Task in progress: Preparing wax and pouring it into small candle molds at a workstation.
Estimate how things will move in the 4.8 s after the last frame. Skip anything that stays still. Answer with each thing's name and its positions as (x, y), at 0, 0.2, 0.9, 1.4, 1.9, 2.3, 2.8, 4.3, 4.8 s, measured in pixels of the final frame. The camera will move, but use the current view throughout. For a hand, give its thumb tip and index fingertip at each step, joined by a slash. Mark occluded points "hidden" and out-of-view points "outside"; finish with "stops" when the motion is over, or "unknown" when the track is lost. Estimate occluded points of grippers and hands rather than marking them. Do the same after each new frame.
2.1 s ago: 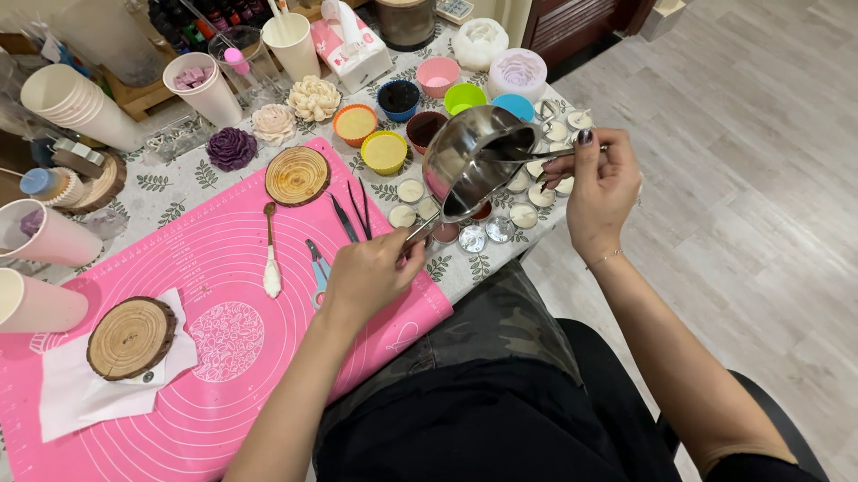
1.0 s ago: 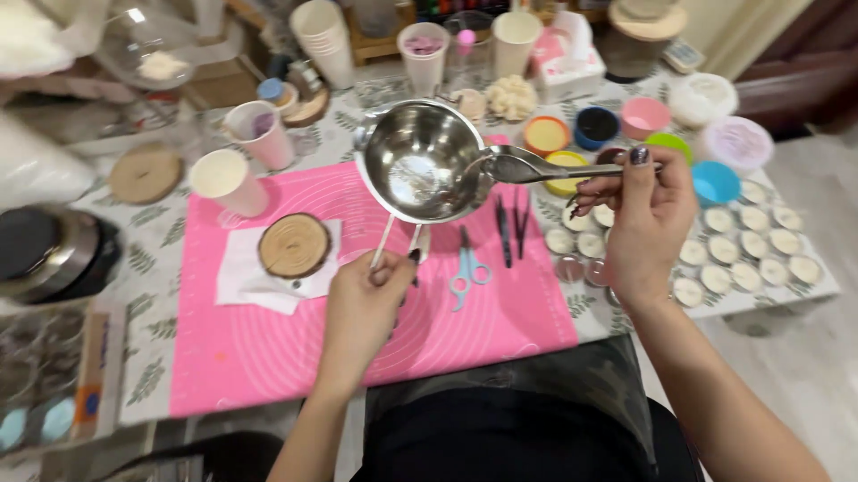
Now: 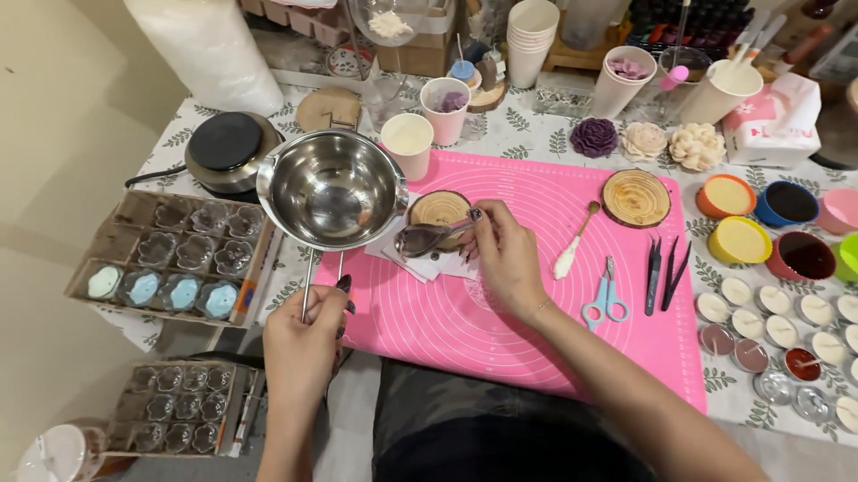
steel melting pot with wire handle: (331, 189) (332, 189) (282, 138) (192, 113) (162, 128) (167, 130) (111, 100) hidden hidden
large steel spoon: (436, 236) (426, 227) (460, 178) (368, 118) (231, 60) (341, 75) (375, 111) hidden hidden
white tissue: (796, 102) (796, 102) (796, 102) (796, 102) (796, 102) (796, 102) (796, 102) (796, 102) (797, 34)
left hand: (341, 294)/(346, 305) (339, 293)/(345, 306) (285, 233)/(304, 253) (171, 206)/(225, 230) (111, 223)/(149, 253) (115, 218)/(152, 245) (54, 189)/(99, 222) unknown
right hand: (479, 215)/(473, 212) (463, 212)/(457, 203) (532, 179)/(518, 179) (449, 151)/(441, 144) (341, 139)/(334, 131) (429, 137)/(427, 132) (414, 113)/(421, 111) (754, 129)/(810, 124) (822, 48)/(828, 43)

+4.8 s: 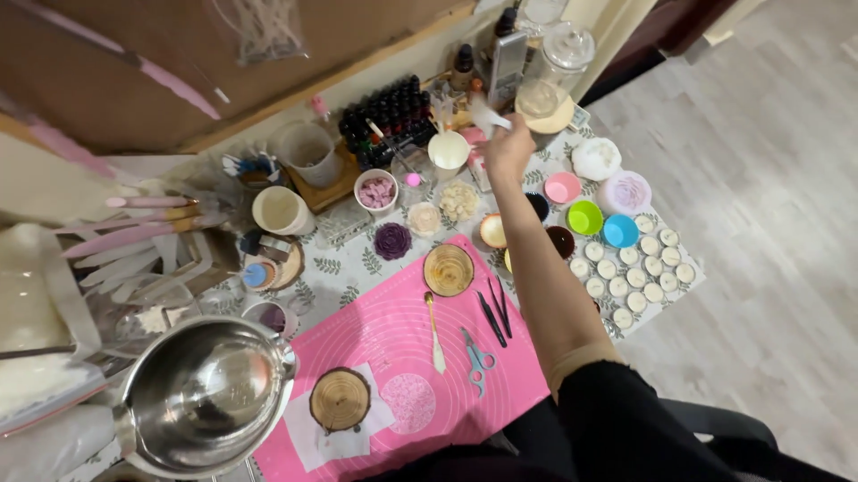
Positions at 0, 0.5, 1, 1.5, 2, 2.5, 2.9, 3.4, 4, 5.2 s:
steel melting pot with wire handle: hidden (267, 379) (250, 435) outside outside outside outside outside outside outside
white tissue: (488, 119) (494, 105) (268, 466) outside outside outside outside outside outside outside
right hand: (508, 122)/(509, 115) (521, 136)/(517, 129) (310, 469)/(314, 440) outside outside/(326, 479) outside outside outside outside outside

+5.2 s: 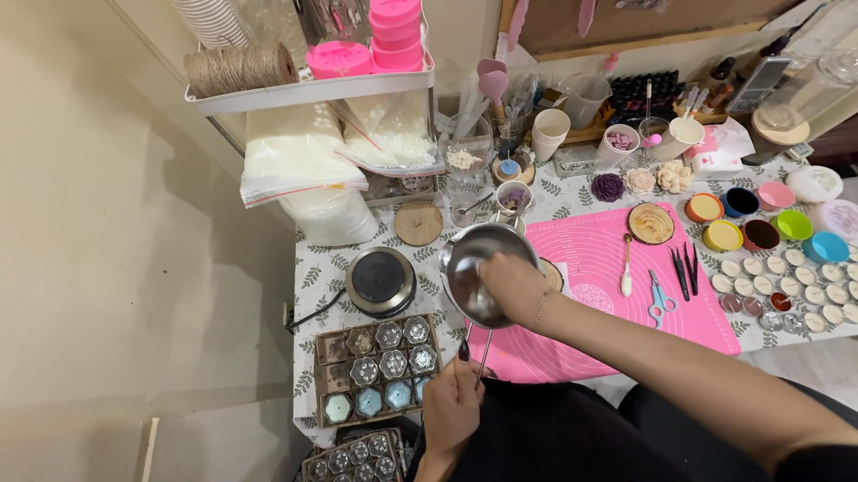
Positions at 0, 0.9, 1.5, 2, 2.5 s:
steel melting pot with wire handle: (489, 274) (513, 284) (575, 278) (687, 263) (727, 275)
white tissue: (480, 297) (481, 288) (562, 278) (690, 243) (726, 257)
left hand: (467, 361)/(486, 379) (479, 363)/(497, 384) (528, 341)/(538, 364) (652, 321)/(657, 342) (686, 324)/(687, 347)
right hand: (491, 288)/(491, 282) (479, 293)/(482, 289) (567, 302)/(576, 297) (706, 271)/(706, 267) (741, 283)/(736, 278)

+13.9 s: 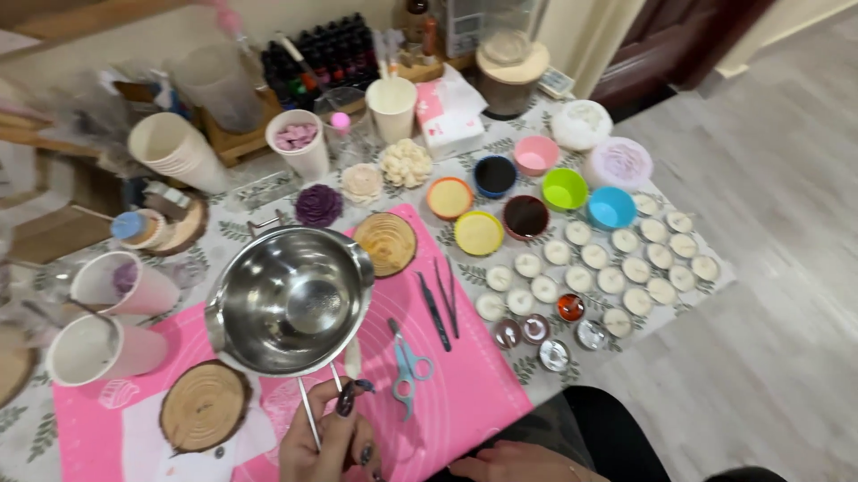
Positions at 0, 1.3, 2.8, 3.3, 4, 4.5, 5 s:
steel melting pot with wire handle: (291, 300) (235, 406) (214, 399) (241, 384) outside outside outside
light blue scissors: (406, 368) (406, 368) (390, 287) stops
small gold spoon with white handle: (353, 351) (353, 351) (353, 351) (402, 312) (413, 295) stops
left hand: (350, 405)/(362, 385) outside/(339, 456) outside/(312, 465) (319, 473)/(326, 453) outside outside outside

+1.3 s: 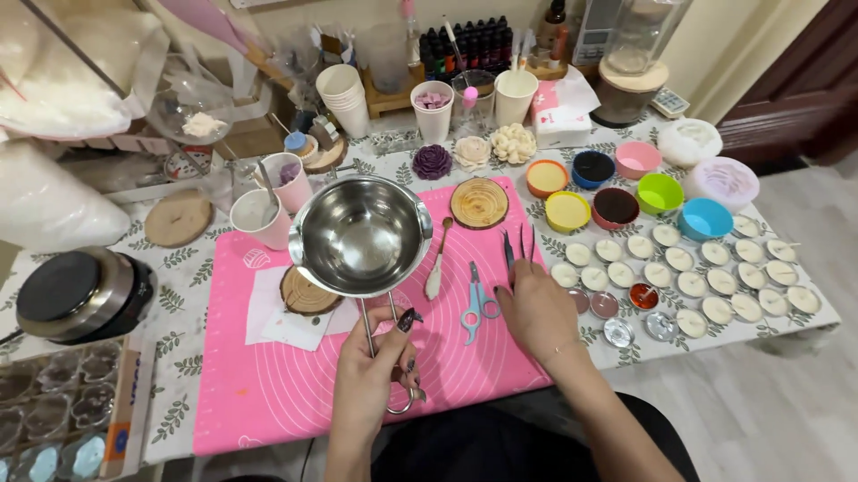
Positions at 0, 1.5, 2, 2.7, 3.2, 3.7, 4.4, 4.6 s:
steel melting pot with wire handle: (361, 236) (340, 239) (357, 239) (169, 259) (175, 275) (14, 265) outside outside
light blue scissors: (476, 304) (473, 227) stops
small gold spoon with white handle: (438, 261) (438, 261) (478, 246) (487, 245) stops
left hand: (404, 326)/(408, 316) (376, 332)/(381, 325) (385, 330)/(392, 322) (257, 335)/(266, 330) (252, 349)/(262, 343) (89, 366)/(95, 371) outside outside
right hand: (497, 293)/(515, 277) (430, 275)/(450, 250) (463, 273)/(484, 255) (358, 252)/(363, 237) (313, 311)/(315, 242) (345, 297)/(338, 249) (240, 295)/(238, 282) (181, 296)/(180, 277)

